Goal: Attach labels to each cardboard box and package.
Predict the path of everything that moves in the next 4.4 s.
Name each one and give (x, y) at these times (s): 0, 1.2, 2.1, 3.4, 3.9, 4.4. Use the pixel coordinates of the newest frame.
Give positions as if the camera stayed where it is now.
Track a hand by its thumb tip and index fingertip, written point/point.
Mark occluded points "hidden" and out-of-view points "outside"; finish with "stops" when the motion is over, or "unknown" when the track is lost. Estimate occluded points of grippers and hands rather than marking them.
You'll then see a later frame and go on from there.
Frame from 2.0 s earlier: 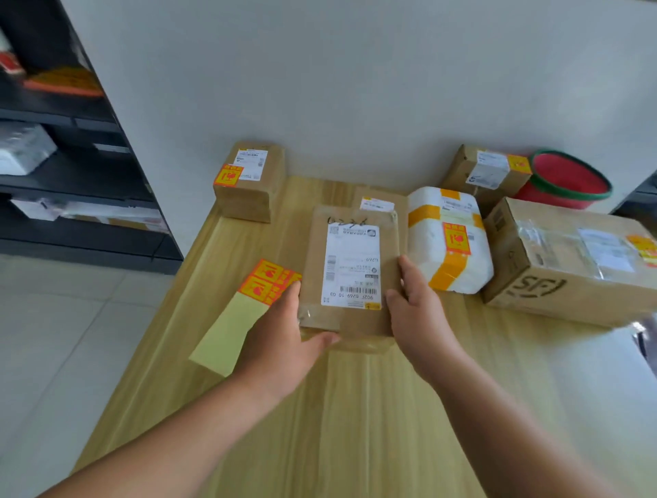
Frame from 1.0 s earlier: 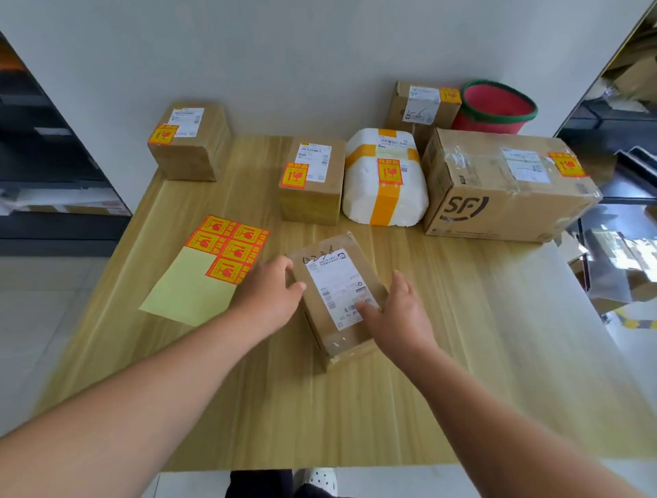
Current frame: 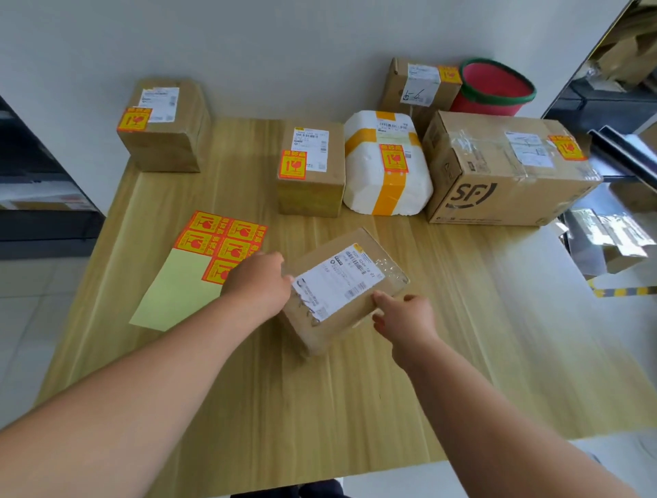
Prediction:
small cardboard box with handwritten numbers: (339, 287) (335, 271) stops
yellow sheet of fragile stickers: (195, 272) (223, 286) (188, 276) (183, 255) (193, 247) (182, 274)
red and yellow fragile sticker: (196, 242) (194, 242) (163, 235) (181, 201) (217, 158) (215, 190)
left hand: (290, 272)/(278, 259) (202, 281)/(189, 240) (150, 257)/(155, 250) (157, 226)/(161, 220) (146, 240)/(153, 228) (203, 189)/(205, 201)
right hand: (371, 291)/(395, 297) (237, 243)/(259, 219) (223, 239)/(230, 201) (199, 189)/(191, 203) (242, 157)/(229, 163) (234, 201)/(221, 196)

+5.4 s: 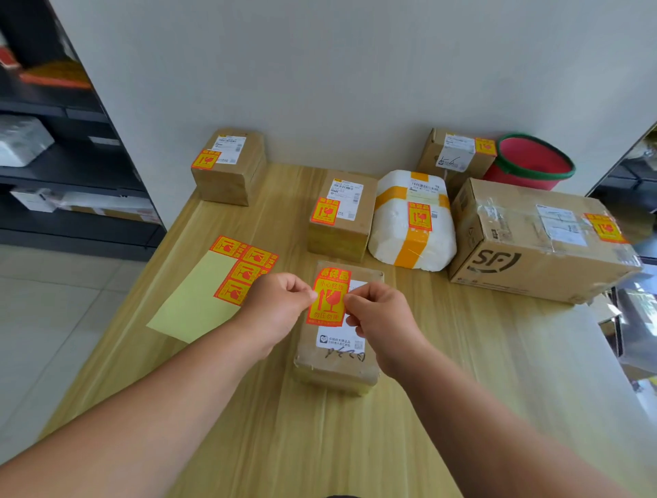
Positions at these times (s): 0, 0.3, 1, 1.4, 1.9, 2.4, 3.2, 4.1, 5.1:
small cardboard box with handwritten numbers: (339, 334) (339, 334) (339, 334) (339, 334) (339, 334) (339, 334) (339, 334) (317, 283) (279, 152)
red and yellow fragile sticker: (328, 297) (326, 320) (315, 334) (313, 337) (314, 338) (316, 339) (318, 341) (286, 307) (256, 153)
left hand: (314, 291)/(312, 300) (314, 316)/(304, 312) (304, 329)/(300, 334) (302, 333)/(300, 337) (302, 332)/(294, 337) (307, 351)/(302, 337) (301, 370)/(302, 348) (287, 330)/(285, 309) (260, 166)/(251, 155)
right hand: (348, 299)/(347, 305) (348, 326)/(342, 328) (334, 337)/(331, 342) (332, 337)/(328, 343) (333, 336)/(337, 336) (318, 354)/(327, 333) (331, 387)/(324, 358) (333, 339)/(347, 317) (290, 183)/(300, 173)

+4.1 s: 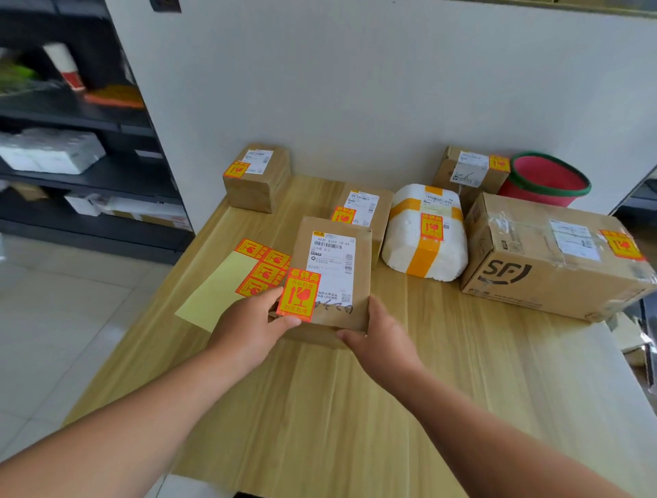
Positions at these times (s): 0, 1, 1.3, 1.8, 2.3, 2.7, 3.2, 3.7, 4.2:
small cardboard box with handwritten numbers: (328, 277) (301, 163) (296, 175) (291, 165) (291, 161) (295, 161) (294, 169) (294, 175) (294, 175)
red and yellow fragile sticker: (299, 294) (281, 163) (279, 175) (275, 166) (276, 164) (279, 167) (279, 171) stops
small cardboard box with yellowish tape: (361, 211) (361, 211) (361, 211) (361, 211) (359, 214) (352, 197) (339, 181) stops
white foam package with orange tape: (426, 232) (426, 232) (426, 232) (426, 232) (426, 232) (426, 232) (426, 232) (421, 224) (399, 220)
left hand: (298, 316)/(298, 298) (283, 175)/(276, 165) (281, 184)/(274, 169) (278, 181)/(275, 175) (318, 204)/(315, 179) (310, 199)/(310, 178) (313, 202)/(312, 184) (404, 236)/(395, 204) (389, 240)/(385, 210)
right hand: (340, 328)/(354, 309) (309, 191)/(319, 182) (305, 199)/(316, 192) (302, 189)/(315, 180) (339, 233)/(358, 199) (343, 211)/(350, 179) (337, 198)/(351, 165) (413, 250)/(454, 219) (403, 249)/(432, 223)

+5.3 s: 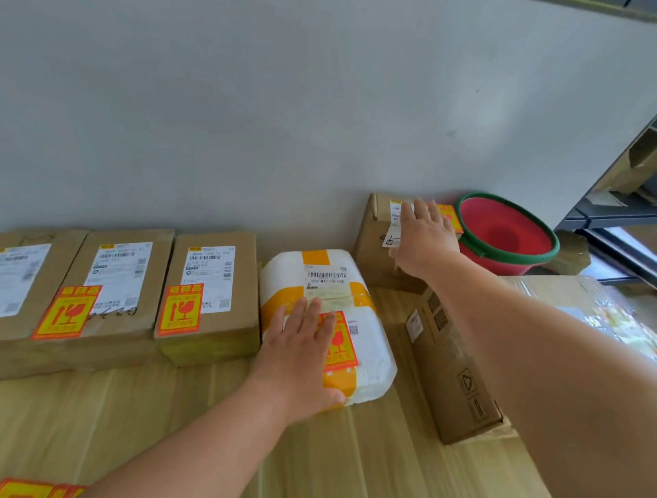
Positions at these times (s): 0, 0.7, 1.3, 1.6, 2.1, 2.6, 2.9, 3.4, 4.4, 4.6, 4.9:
white foam package with orange tape: (326, 323) (327, 321) (327, 320) (322, 302) (319, 289) (319, 298) stops
large SF cardboard box: (503, 359) (503, 359) (503, 359) (503, 359) (503, 359) (582, 370) (591, 400) outside outside (45, 459) (90, 406)
left hand: (348, 384)/(335, 300) (350, 378)/(340, 296) (349, 374)/(339, 296) (335, 344)/(329, 285) (341, 333)/(326, 280) (498, 395)/(457, 318) (536, 437)/(450, 364) outside outside outside outside
right hand: (393, 245)/(407, 198) (404, 246)/(413, 197) (404, 236)/(409, 194) (410, 236)/(403, 190) (411, 242)/(429, 192) (559, 345)/(587, 323) (558, 393)/(585, 361) outside outside outside outside/(94, 488)

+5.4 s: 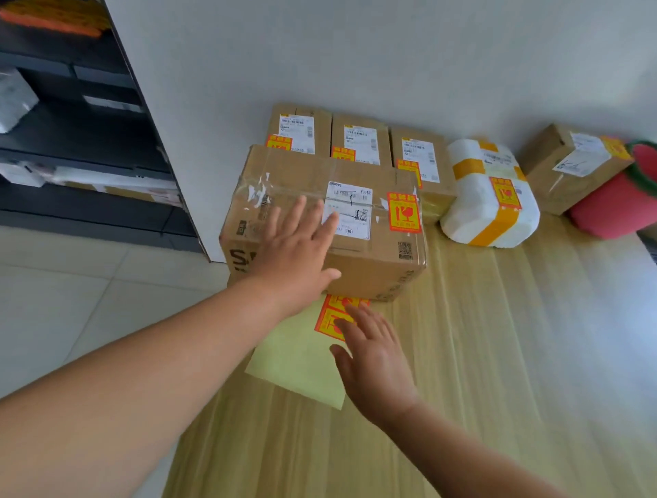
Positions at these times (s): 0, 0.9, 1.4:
yellow sheet of fragile stickers: (306, 349) (480, 345) (544, 337)
large SF cardboard box: (326, 221) (270, 219) (270, 219)
left hand: (342, 259)/(335, 199) (465, 322)/(480, 273) (573, 380)/(568, 347)
right hand: (335, 345)/(337, 325) (515, 381)/(516, 344) (590, 375)/(587, 343)

